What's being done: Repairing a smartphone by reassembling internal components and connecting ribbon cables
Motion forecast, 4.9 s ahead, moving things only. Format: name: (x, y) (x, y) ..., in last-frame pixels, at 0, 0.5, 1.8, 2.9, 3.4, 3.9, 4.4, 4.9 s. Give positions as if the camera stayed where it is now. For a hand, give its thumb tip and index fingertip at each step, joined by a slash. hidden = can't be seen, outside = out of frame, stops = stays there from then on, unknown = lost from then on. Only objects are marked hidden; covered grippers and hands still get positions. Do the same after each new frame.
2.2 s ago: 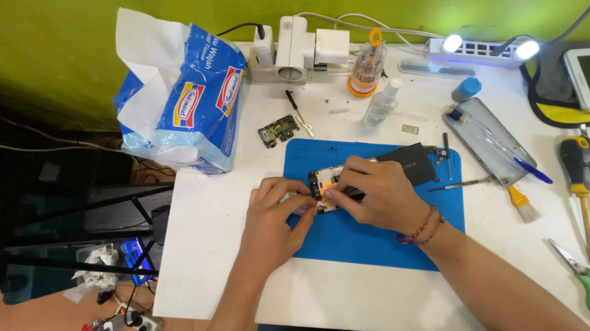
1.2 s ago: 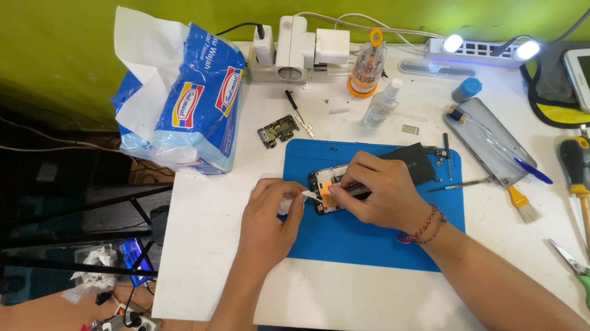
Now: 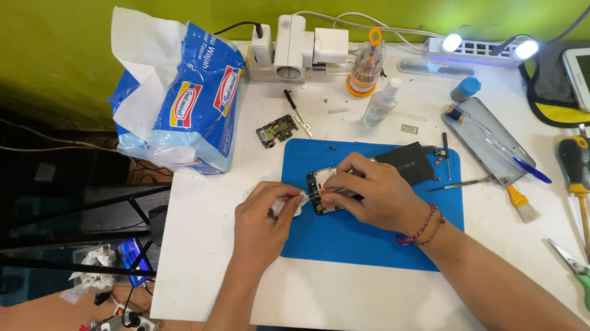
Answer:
crumpled white tissue: (287, 205) (289, 207) (279, 209) (290, 199) (285, 191) stops
metal tweezers: (336, 192) (322, 190) (324, 190) (326, 183) (340, 183) (341, 168) stops
left hand: (297, 196)/(300, 194) (300, 198)/(306, 195) (298, 191)/(302, 188) (307, 199)/(302, 187) (300, 195)/(307, 183) stops
right hand: (326, 191)/(330, 187) (325, 189)/(328, 189) (321, 191)/(325, 187) (325, 183)/(331, 181) (326, 179)/(330, 180) (338, 164)/(334, 165) stops

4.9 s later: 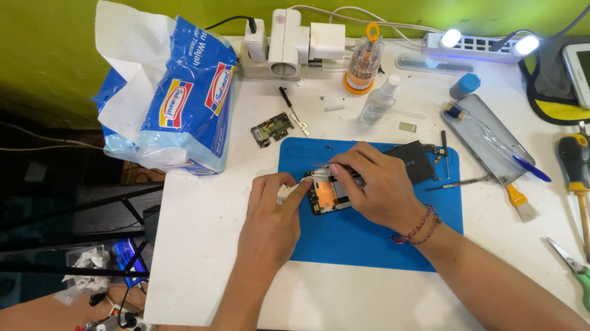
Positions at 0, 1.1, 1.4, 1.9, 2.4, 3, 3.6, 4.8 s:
metal tweezers: (336, 167) (336, 167) (337, 167) (335, 168) (335, 167) (336, 167) (340, 178) (339, 183)
left hand: (290, 201)/(306, 183) (285, 195)/(298, 181) (282, 192)/(294, 177) (293, 198)/(304, 186) (298, 198)/(308, 187) (300, 195)/(311, 186) (308, 199)/(311, 188) (305, 192)/(306, 190)
right hand: (333, 163)/(333, 164) (332, 162)/(332, 163) (334, 163)/(332, 163) (333, 163)/(331, 163) (332, 167)/(332, 163) (333, 168)/(332, 163) (332, 177)/(337, 176) (326, 182)/(333, 182)

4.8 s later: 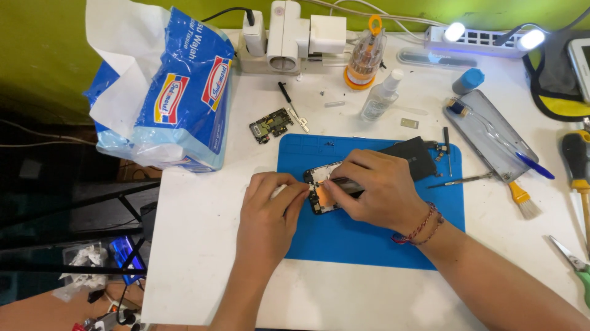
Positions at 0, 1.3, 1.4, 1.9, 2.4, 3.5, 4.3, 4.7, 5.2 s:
crumpled white tissue: (280, 191) (289, 198) (290, 198) (289, 195) (288, 203) (292, 209) (291, 212) (309, 213) (303, 212)
metal tweezers: (339, 180) (338, 182) (338, 181) (337, 181) (335, 168) (343, 164) stops
left hand: (305, 189)/(306, 188) (301, 190)/(304, 186) (301, 190)/(303, 187) (298, 188)/(302, 187) (299, 189)/(305, 182) (312, 206)/(315, 198) (313, 210)/(317, 202) (324, 216)/(332, 201) (318, 211)/(323, 200)
right hand: (327, 179)/(333, 179) (326, 178)/(334, 181) (325, 180)/(334, 182) (325, 178)/(333, 180) (329, 168)/(334, 168) (353, 163)/(348, 170) stops

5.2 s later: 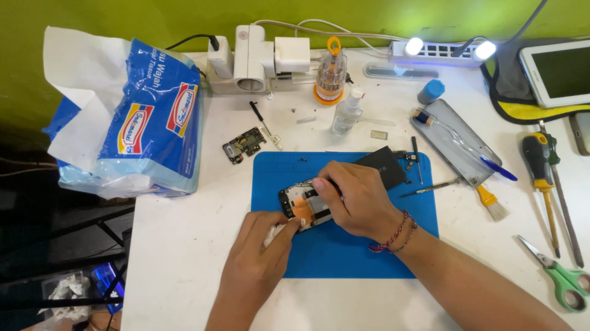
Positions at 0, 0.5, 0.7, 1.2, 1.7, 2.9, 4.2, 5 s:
crumpled white tissue: (276, 233) (282, 231) (276, 230) (282, 232) (284, 229) (288, 229) (288, 222) (288, 206)
left hand: (292, 230)/(295, 219) (296, 229)/(300, 222) (291, 228)/(295, 221) (291, 228)/(302, 222) (288, 225)/(303, 221) (306, 237)/(307, 220) (307, 232)/(305, 209) (287, 214)/(287, 197)

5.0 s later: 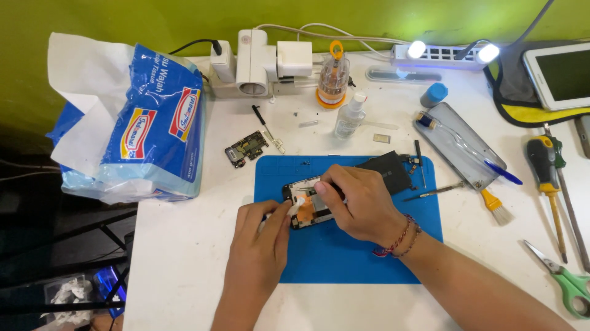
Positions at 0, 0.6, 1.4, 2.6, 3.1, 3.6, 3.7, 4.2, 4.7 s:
crumpled white tissue: (290, 211) (272, 202) (286, 187) (256, 176) (253, 195) (259, 187) (257, 190) (268, 198) (261, 197)
left hand: (289, 218)/(289, 201) (297, 203)/(299, 194) (302, 181)/(301, 178) (277, 163)/(277, 164) (279, 180)/(283, 181) (280, 177)/(283, 175) (280, 178)/(285, 176) (289, 182)/(290, 184) (288, 181)/(288, 181)
right hand: (319, 185)/(323, 192) (320, 184)/(324, 191) (320, 178)/(325, 194) (322, 175)/(325, 191) stops

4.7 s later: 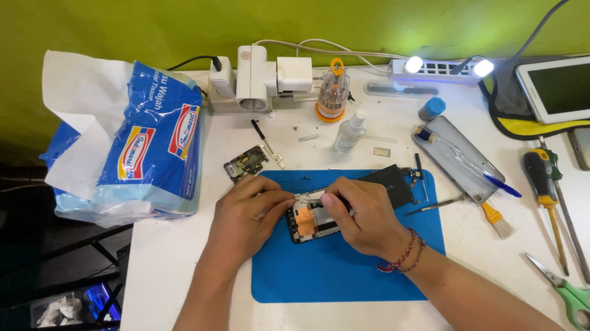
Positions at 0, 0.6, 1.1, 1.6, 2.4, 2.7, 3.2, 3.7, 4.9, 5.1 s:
crumpled white tissue: (263, 215) (266, 216) (261, 214) (269, 208) (267, 212) (269, 217) (264, 189) (267, 195) (264, 210) (271, 224)
left hand: (290, 198)/(290, 198) (277, 201)/(290, 201) (274, 199)/(289, 203) (286, 198)/(287, 198) (286, 202)/(287, 204) (293, 214)/(289, 215) (261, 180)/(263, 183) (297, 233)/(292, 207) (271, 204)/(275, 200) (293, 228)/(284, 222)

